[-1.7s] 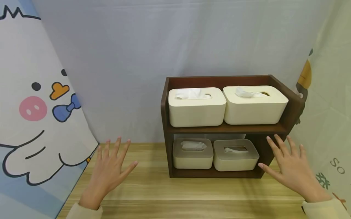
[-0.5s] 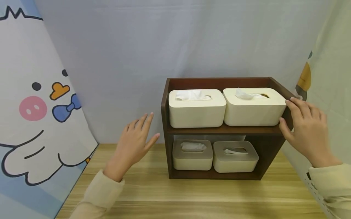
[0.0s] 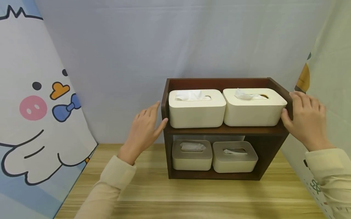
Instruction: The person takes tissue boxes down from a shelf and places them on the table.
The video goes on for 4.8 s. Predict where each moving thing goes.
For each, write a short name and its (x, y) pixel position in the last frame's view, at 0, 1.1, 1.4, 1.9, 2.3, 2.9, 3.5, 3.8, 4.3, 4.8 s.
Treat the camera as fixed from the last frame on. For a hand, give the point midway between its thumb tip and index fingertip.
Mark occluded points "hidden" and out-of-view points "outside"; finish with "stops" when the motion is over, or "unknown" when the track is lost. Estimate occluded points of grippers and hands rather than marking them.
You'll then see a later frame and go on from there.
dark brown wooden shelf: (225, 129) (225, 129) (225, 129) (222, 129) (214, 130) (205, 130) (201, 130) stops
cream tissue box: (197, 108) (197, 108) (197, 108) (193, 109) (186, 109) (178, 109) (173, 109) stops
cream tissue box: (254, 107) (254, 107) (254, 107) (251, 107) (244, 107) (236, 108) (232, 108) stops
left hand: (162, 111) (164, 110) (164, 110) (160, 111) (153, 111) (144, 112) (140, 112) (140, 112) (142, 108) (147, 94)
right hand: (279, 102) (285, 104) (285, 104) (281, 105) (274, 106) (265, 105) (261, 105) (261, 103) (259, 95) (257, 94)

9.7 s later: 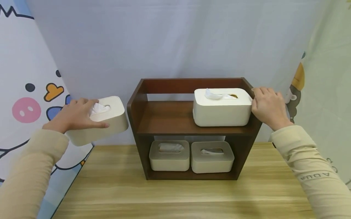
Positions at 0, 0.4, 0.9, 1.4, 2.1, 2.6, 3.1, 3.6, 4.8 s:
cream tissue box: (99, 120) (102, 131) (109, 149) (114, 159) (121, 166) (126, 166) (125, 164) (123, 159) (131, 157)
left hand: (105, 113) (109, 126) (116, 142) (122, 151) (129, 158) (130, 160) (126, 160) (121, 155) (114, 112)

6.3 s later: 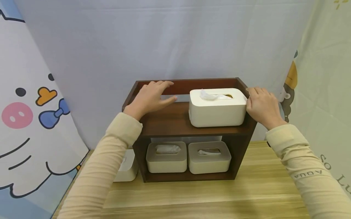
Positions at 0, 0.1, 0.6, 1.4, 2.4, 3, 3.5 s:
cream tissue box: (218, 107) (218, 107) (218, 107) (217, 107) (213, 109) (210, 110) (203, 105)
left hand: (173, 92) (179, 94) (200, 98) (206, 102) (207, 105) (204, 107) (197, 102)

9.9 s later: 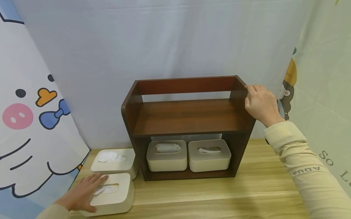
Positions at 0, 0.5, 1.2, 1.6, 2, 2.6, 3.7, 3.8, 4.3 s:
left hand: (106, 188) (106, 186) (127, 177) (146, 181) (159, 176) (168, 153) (169, 150) (169, 151) (167, 153)

